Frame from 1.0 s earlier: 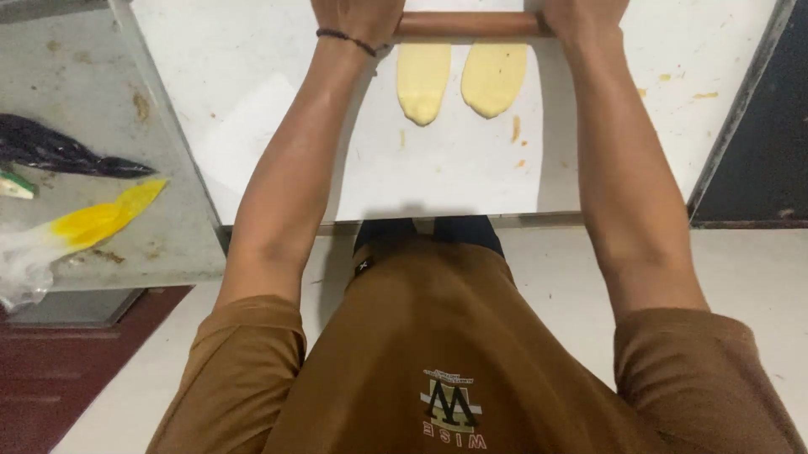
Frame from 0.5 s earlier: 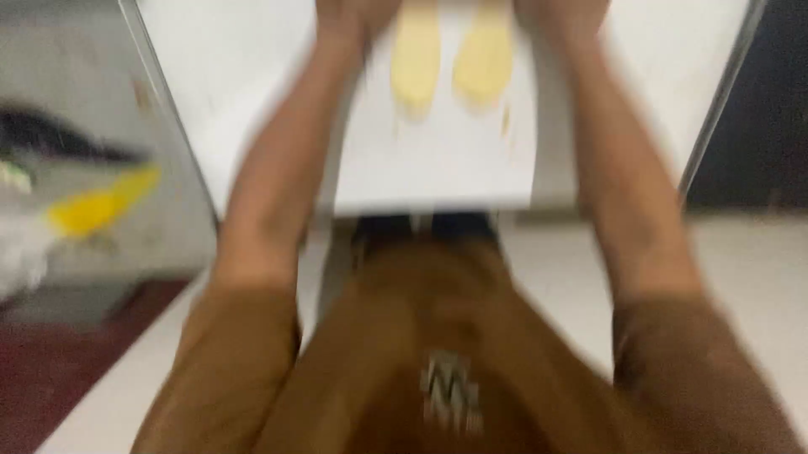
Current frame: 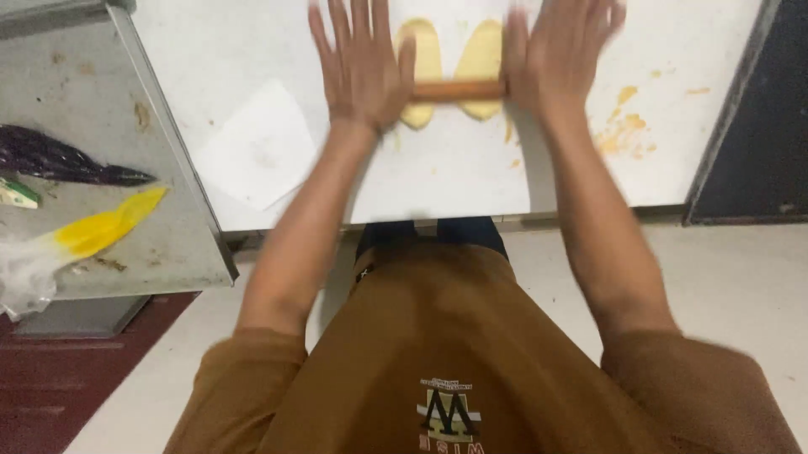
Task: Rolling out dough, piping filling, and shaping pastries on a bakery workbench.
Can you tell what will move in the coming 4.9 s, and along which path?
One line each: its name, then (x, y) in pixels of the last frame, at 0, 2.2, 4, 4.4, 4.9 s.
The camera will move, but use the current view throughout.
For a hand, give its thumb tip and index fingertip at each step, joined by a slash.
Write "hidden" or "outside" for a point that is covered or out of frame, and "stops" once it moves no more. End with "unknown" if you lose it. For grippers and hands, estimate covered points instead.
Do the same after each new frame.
wooden rolling pin: (457, 91) (461, 123) (185, 110) stops
oblong dough strip: (419, 73) (425, 109) (497, 161) (399, 143) (381, 155)
tapered dough strip: (482, 69) (478, 121) (454, 121) stops
left hand: (411, 56)/(382, 8) (424, 63)/(401, 22) (518, 112)/(517, 115) (387, 118)/(387, 115) (364, 145)/(371, 137)

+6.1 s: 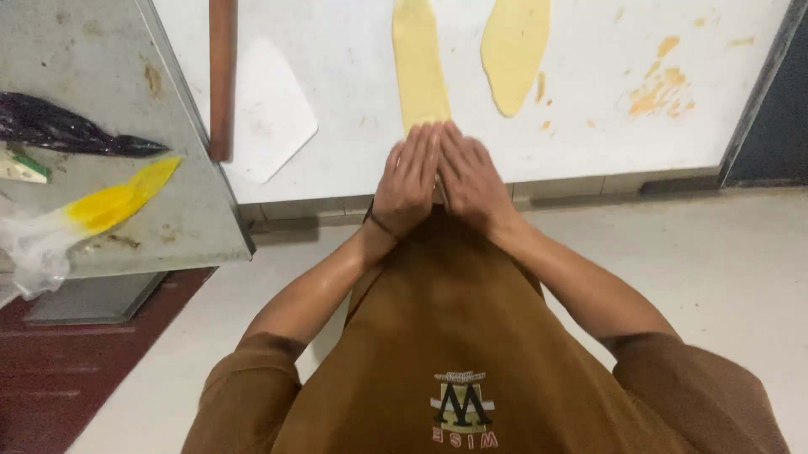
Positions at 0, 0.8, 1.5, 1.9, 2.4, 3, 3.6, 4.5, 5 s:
tapered dough strip: (515, 48) (513, 42) (540, 65) (506, 44) (502, 54) (497, 52) (492, 58) stops
left hand: (433, 161)/(441, 127) (487, 6)/outside (517, 44)/(514, 47) (496, 98)/(499, 87) (481, 146)/(488, 119) (498, 151)/(500, 134) outside/(470, 4) (509, 105)/(498, 35) (485, 101)/(472, 25)
right hand: (441, 166)/(429, 132) (519, 11)/outside (545, 43)/(540, 30) (520, 94)/(509, 86) (514, 139)/(509, 119) (503, 157)/(501, 136) outside/(522, 3) (501, 94)/(513, 38) (515, 65)/(544, 9)

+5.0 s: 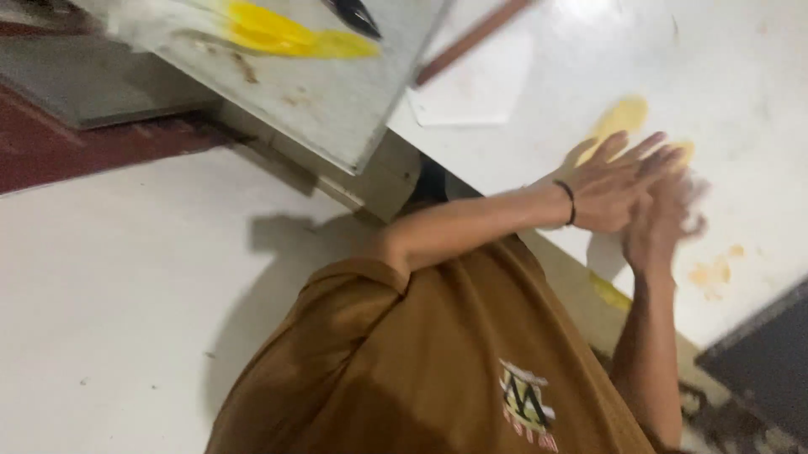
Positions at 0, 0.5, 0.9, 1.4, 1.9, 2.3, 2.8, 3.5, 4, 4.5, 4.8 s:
yellow piping bag: (252, 28) (252, 28) outside (560, 155) (738, 261) (737, 244) (745, 232) (759, 230) (756, 244) (764, 241) (770, 235)
left hand: (631, 201)/(674, 150) outside outside (556, 56)/(558, 46) outside outside outside outside outside outside outside
right hand: (650, 194)/(692, 176) (635, 273)/(656, 264) (510, 166)/(522, 138) (604, 171)/(601, 63) (763, 225)/(734, 191) (753, 222)/(711, 199) (751, 164)/(712, 190) (769, 159)/(727, 181) (758, 209)/(719, 194) (771, 205)/(717, 194) (778, 199)/(726, 193)

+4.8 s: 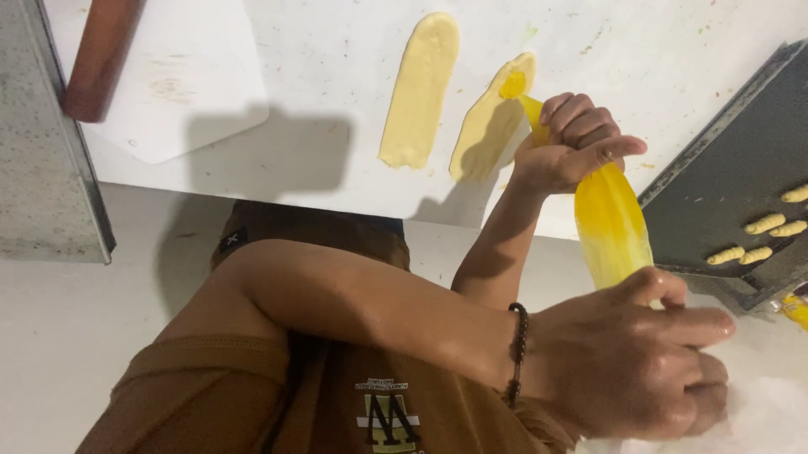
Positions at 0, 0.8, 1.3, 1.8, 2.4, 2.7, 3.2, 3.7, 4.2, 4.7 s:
oblong dough strip: (419, 91) (419, 91) (419, 91) (419, 91) (419, 91) (419, 91) (419, 91) (423, 103) (427, 123) (421, 122)
yellow piping bag: (612, 230) (513, 208) (510, 202) (521, 198) outside outside outside stops
left hand: (724, 379)/(686, 390) (609, 374)/(575, 388) (586, 369)/(551, 385) (598, 369)/(565, 384) outside outside (399, 33)/(410, 19) (427, 25)/(435, 34) (425, 102)/(421, 112) (413, 75)/(417, 68)
right hand: (626, 153)/(574, 145) (541, 93)/(481, 105) (540, 87)/(490, 102) (553, 83)/(508, 98) (181, 153)/(181, 130) outside (500, 45)/(495, 34) (464, 33)/(449, 30) (444, 108)/(450, 105) (456, 85)/(454, 78)

